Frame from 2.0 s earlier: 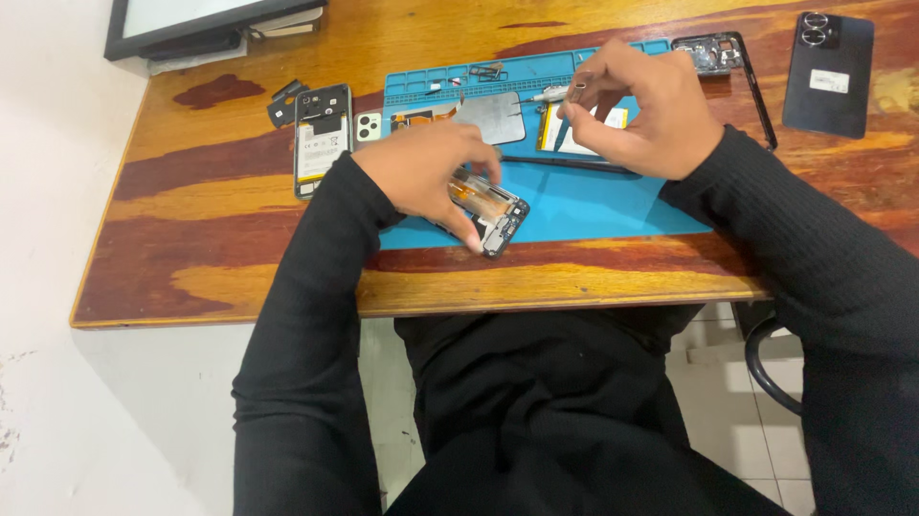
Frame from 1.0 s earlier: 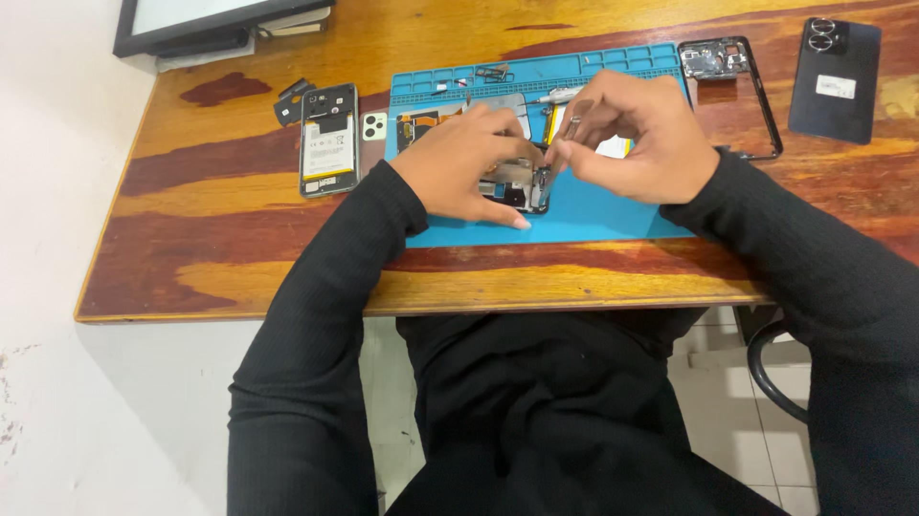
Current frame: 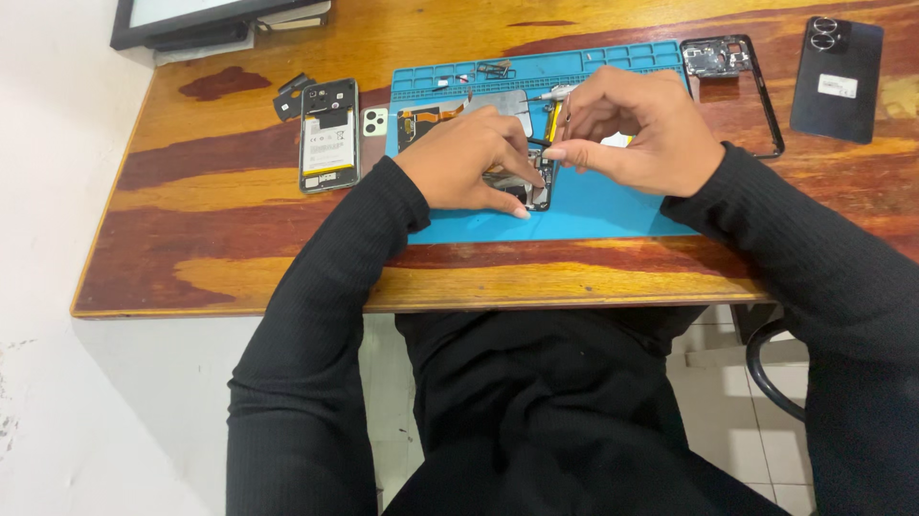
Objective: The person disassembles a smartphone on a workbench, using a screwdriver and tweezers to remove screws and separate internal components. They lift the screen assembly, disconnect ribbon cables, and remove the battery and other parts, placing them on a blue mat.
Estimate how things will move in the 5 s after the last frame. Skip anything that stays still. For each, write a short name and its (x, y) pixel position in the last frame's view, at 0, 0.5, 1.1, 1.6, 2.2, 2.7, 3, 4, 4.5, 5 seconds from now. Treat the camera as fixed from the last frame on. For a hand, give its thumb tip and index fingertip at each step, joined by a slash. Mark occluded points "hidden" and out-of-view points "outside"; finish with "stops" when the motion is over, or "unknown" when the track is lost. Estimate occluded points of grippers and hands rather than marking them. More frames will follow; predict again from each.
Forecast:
metal pry tool: (557, 136) (556, 137) (558, 137) (589, 137) (608, 147) (610, 143) (607, 139) (606, 128) (603, 131) (597, 120)
black cleaning brush: (536, 142) (536, 142) (536, 142) (536, 142) (536, 142) (536, 142) (536, 142) (536, 142) (578, 153) (573, 125)
small phone speaker module: (540, 188) (540, 188) (540, 188) (540, 188) (540, 188) (538, 184) (538, 187) (523, 184) (522, 184) (538, 178)
left hand: (521, 221)/(539, 185) (521, 222)/(539, 184) (520, 221)/(538, 185) (518, 222)/(536, 186) (518, 221)/(536, 185) (536, 215)/(542, 171) (536, 212)/(537, 182) (516, 199)/(515, 174) (516, 202)/(513, 170) (523, 193)/(529, 162)
right hand: (560, 153)/(569, 126) (555, 157)/(566, 134) (556, 158)/(567, 140) (587, 156)/(584, 142) (628, 150)/(617, 141) (623, 151)/(615, 139) (616, 138)/(617, 128) (600, 174)/(615, 145) (589, 168)/(598, 128) (603, 134)/(602, 114)

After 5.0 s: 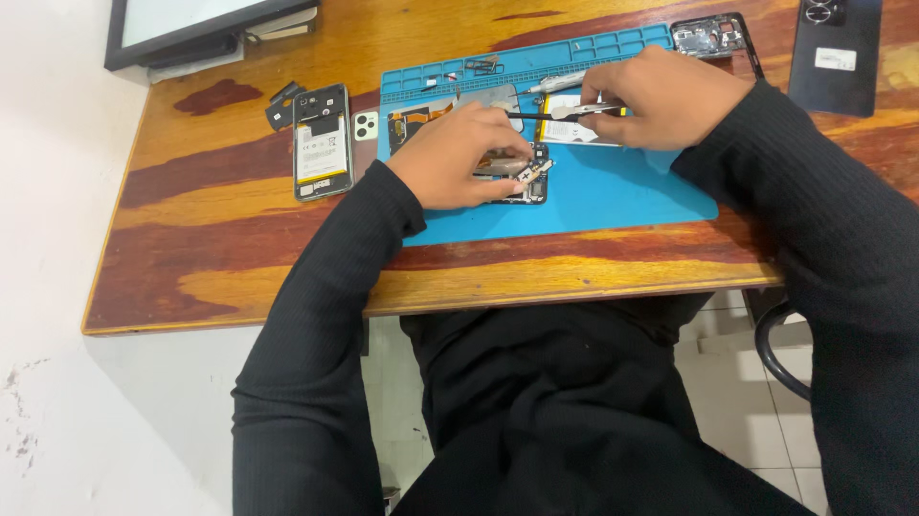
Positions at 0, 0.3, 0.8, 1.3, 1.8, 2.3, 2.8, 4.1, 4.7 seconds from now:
metal pry tool: (592, 109) (589, 113) (595, 50) (573, 81) (571, 93) (581, 70) (588, 72) (594, 66) (593, 76)
black cleaning brush: (566, 116) (567, 118) (551, 44) (534, 75) (529, 94) (537, 72) (543, 69) (546, 59) (543, 73)
small phone speaker module: (534, 172) (546, 168) (461, 48) (466, 66) (465, 65) (470, 46) (467, 39) (471, 70) (461, 54)
left hand: (519, 187)/(525, 156) (539, 180)/(536, 164) (453, 49)/(456, 40) (443, 54)/(468, 24) (445, 46)/(469, 20) (444, 70)/(472, 14) (476, 88)/(471, 3) (479, 79)/(496, 53) (484, 87)/(475, 21)
right hand: (598, 123)/(597, 103) (590, 125)/(591, 105) (590, 65)/(607, 50) (568, 95)/(578, 77) (563, 108)/(572, 93) (569, 88)/(584, 72) (577, 88)/(584, 88) (583, 80)/(587, 73) (582, 93)/(584, 89)

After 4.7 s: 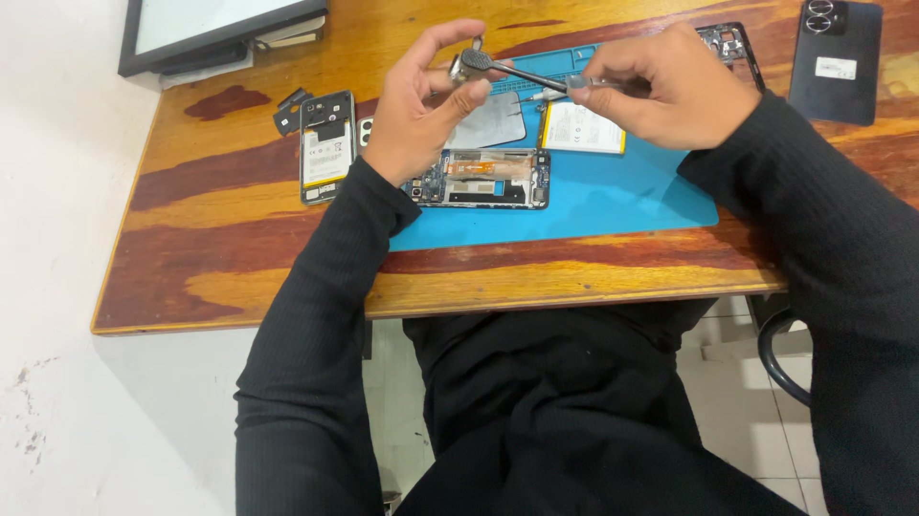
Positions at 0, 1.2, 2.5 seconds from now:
metal pry tool: (595, 83) (607, 69) hidden
black cleaning brush: (544, 80) (544, 73) (572, 134)
small phone speaker module: (465, 62) (465, 60) (486, 152)
left hand: (488, 94)/(479, 29) (450, 93)/(486, 33) (494, 172)/(485, 124)
right hand: (584, 100)/(586, 96) (583, 89)/(589, 83) (591, 139)/(600, 137)

